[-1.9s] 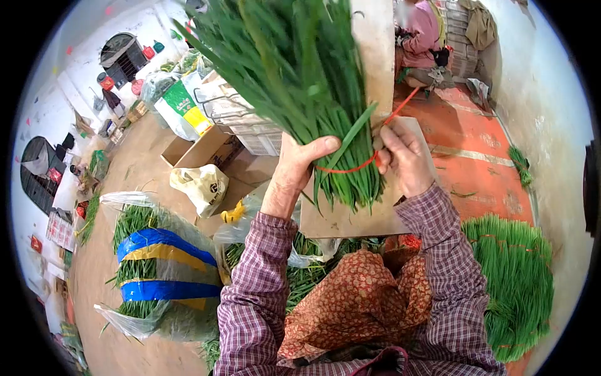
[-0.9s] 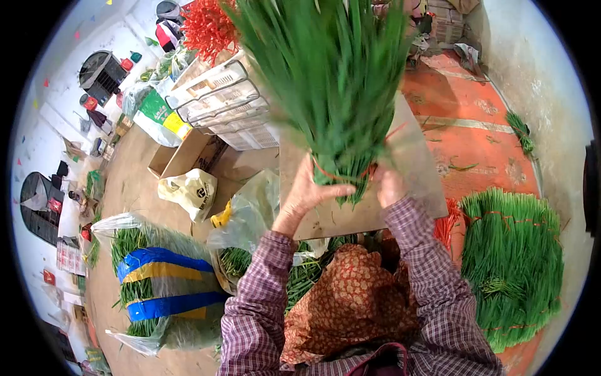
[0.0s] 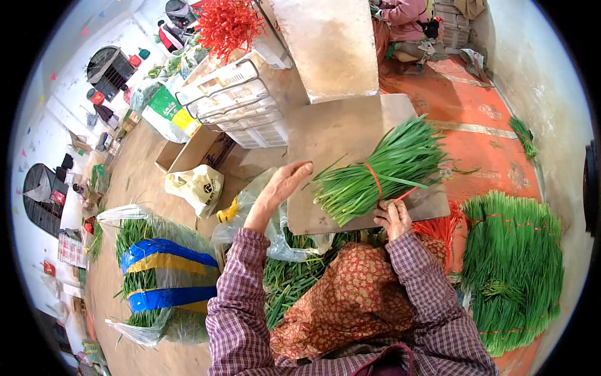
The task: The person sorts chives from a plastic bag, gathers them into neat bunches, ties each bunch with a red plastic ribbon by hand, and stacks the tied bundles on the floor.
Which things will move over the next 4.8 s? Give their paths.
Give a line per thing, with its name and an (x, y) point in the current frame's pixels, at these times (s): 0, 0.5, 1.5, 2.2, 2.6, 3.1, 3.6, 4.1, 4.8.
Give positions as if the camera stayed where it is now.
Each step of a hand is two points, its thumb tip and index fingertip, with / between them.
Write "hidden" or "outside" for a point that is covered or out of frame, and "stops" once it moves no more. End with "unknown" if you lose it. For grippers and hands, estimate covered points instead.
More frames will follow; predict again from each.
large bunch of green chives: (380, 172) (380, 172) (388, 168) (387, 166) (384, 166) (381, 168) (391, 165) (388, 163) (395, 146)
red plastic ribbon: (375, 179) (377, 180) (377, 183) (376, 183) (376, 183) (376, 183) (376, 183) (374, 185) (363, 163)
pair of loose chive leaves: (324, 171) (323, 174) (360, 140) stops
left hand: (310, 166)/(309, 164) (308, 189)/(308, 185) (358, 203)/(335, 160) (356, 212)/(349, 176) (350, 212)/(351, 171) (355, 213)/(351, 167) (357, 214)/(348, 164) (355, 214)/(346, 161) (345, 196)/(339, 151)
right hand: (392, 202)/(387, 201) (392, 202)/(387, 205) (387, 204)/(382, 205) (399, 184)/(404, 178) (396, 160)/(398, 157) (384, 142)/(385, 135) (400, 208)/(403, 207) (381, 206)/(379, 200) (360, 151)/(362, 152)

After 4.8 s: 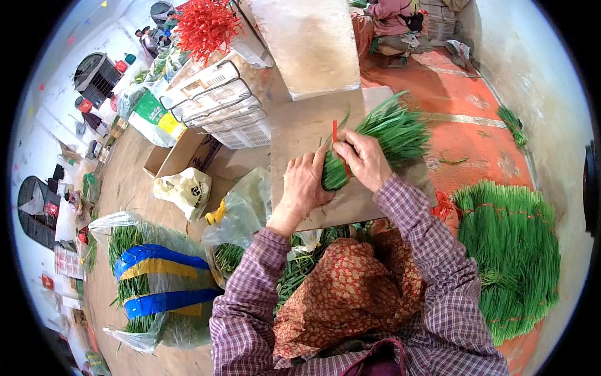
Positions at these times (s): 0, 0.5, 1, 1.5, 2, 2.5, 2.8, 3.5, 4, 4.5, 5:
large bunch of green chives: (377, 139) (376, 170) (366, 167) (363, 171) (368, 164) (374, 160) (373, 160) (378, 160) (371, 170) (387, 165) (387, 165)
red plastic ribbon: (342, 158) (357, 174) (349, 165) (350, 169) (346, 166) (346, 166) (346, 166) (346, 166) (346, 166) (348, 171) (328, 146)
left hand: (327, 192)/(319, 147) (346, 209)/(342, 159) (337, 191)/(336, 156) (329, 208)/(338, 151) (328, 192)/(338, 146) (327, 193)/(337, 146) (327, 193)/(337, 145) (333, 198)/(334, 144) (336, 204)/(334, 158) (339, 205)/(328, 150) (344, 199)/(334, 158)
right hand: (338, 146)/(340, 147) (358, 136)/(354, 139) (333, 126)/(333, 130) (335, 127)/(334, 131) (370, 163)/(375, 159) (375, 183)/(380, 178) (375, 185)/(381, 177) (381, 180)/(385, 179) (364, 153)/(371, 151) (337, 142)/(340, 145) (333, 152)/(336, 151)

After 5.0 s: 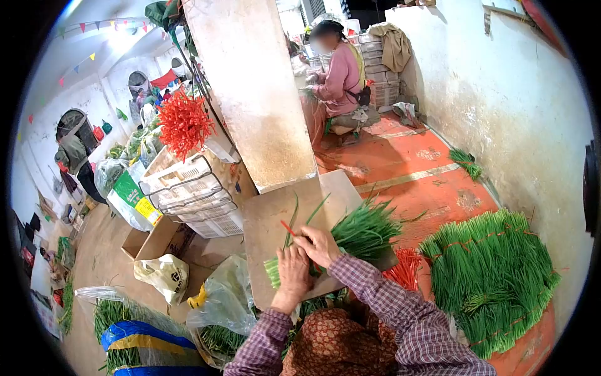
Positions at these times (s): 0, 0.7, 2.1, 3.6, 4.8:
large bunch of green chives: (346, 240) (345, 245) (344, 245) (211, 264) (199, 266)
red plastic ribbon: (293, 233) (297, 242) (320, 271) (260, 286) (255, 290)
left hand: (314, 275)/(299, 242) (319, 271)/(305, 249) (319, 267)/(314, 244) (244, 289)/(244, 272) (244, 300)/(227, 276)
right hand: (297, 238)/(299, 237) (300, 244)/(301, 247) (329, 308)/(329, 302) (306, 319)/(311, 314) (292, 310)/(298, 303)

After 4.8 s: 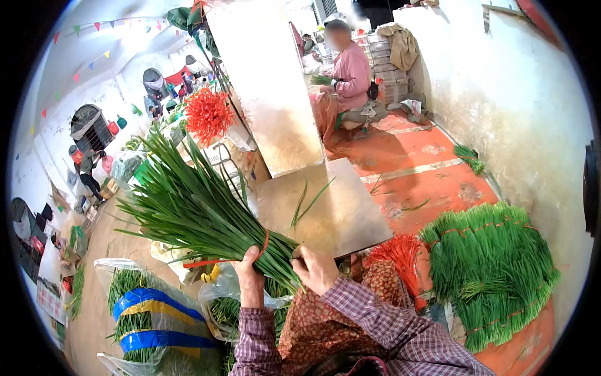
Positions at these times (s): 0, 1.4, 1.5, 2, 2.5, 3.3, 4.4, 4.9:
large bunch of green chives: (221, 221) (200, 242) (190, 244) (204, 230) (211, 221) (222, 233) (222, 243) (212, 244)
red plastic ribbon: (264, 244) (209, 239) (194, 238) (225, 235) (223, 226) (224, 226) (208, 239) (199, 239)
single chive leaf: hidden (292, 256) (314, 270) hidden hidden hidden hidden hidden
single chive stalk with pale end: hidden hidden hidden hidden hidden (280, 243) (294, 236) (358, 340)
left hand: (254, 249)/(242, 232) (193, 247)/(210, 231) (181, 249)/(198, 231) (207, 240)/(221, 225) (222, 236)/(229, 223) (226, 234)/(229, 223) (208, 243)/(214, 232) (205, 251)/(203, 236)
right hand: (293, 261)/(298, 256) (318, 261)/(325, 257) (344, 271)/(349, 266) (261, 281)/(262, 220) (259, 256)/(265, 223) (280, 253)/(273, 249) (313, 234)/(317, 231) (305, 277)/(301, 253)

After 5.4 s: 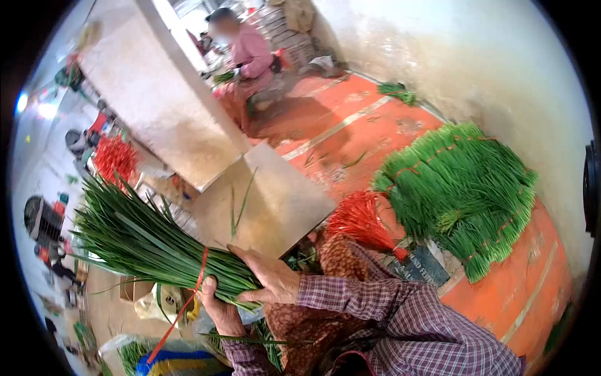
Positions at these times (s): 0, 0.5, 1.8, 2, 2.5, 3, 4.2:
large bunch of green chives: (164, 249) (383, 183) (486, 176) (486, 176) (486, 176) (486, 176) hidden
red plastic ribbon: (202, 270) (341, 246) (483, 140) (483, 140) (483, 140) hidden hidden
red plastic ribbon: hidden hidden hidden hidden (368, 210) (367, 206) (233, 238)
pair of loose chive leaves: (239, 207) (239, 207) (239, 207) (239, 207) (239, 207) (239, 207) (214, 205)
left hand: (210, 280)/(202, 259) (353, 247)/(338, 195) (289, 278)/(280, 262) (271, 289)/(261, 279) (265, 284)/(261, 276) (243, 281)/(240, 278) (198, 237)/(195, 237)
right hand: (241, 301)/(235, 245) (346, 249)/(349, 215) (413, 217)/(416, 217) (386, 213)/(389, 215) (368, 211)/(370, 210) (365, 203)/(366, 200) (220, 215)/(214, 206)

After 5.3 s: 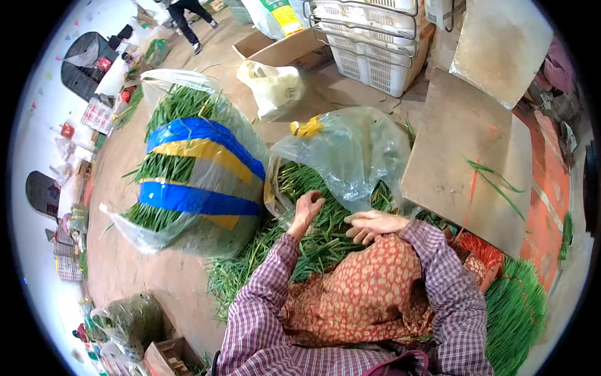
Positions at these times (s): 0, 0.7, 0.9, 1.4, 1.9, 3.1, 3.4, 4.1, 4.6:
clear plastic bag of chives: (343, 155) (333, 103) (341, 102) (324, 113) (321, 104) (366, 76) (370, 73) (373, 78) (379, 70)
handful of green chives: hidden hidden hidden hidden hidden (360, 135) (359, 131) (352, 151) (360, 149)
left hand: (323, 198)/(320, 193) (298, 90)/(311, 89) (301, 89)/(312, 87) (300, 83)/(315, 80) (304, 71)/(320, 72) (365, 139)/(353, 115) (359, 135)/(355, 122) (343, 175)/(355, 138) (352, 169)/(363, 131)
right hand: (352, 223)/(348, 222) (365, 81)/(374, 84) (363, 99)/(378, 87) (335, 109)/(358, 80) (351, 113)/(332, 130) (409, 47)/(393, 56) (408, 48)/(392, 56) (409, 60)/(396, 63) (408, 65)/(394, 70)

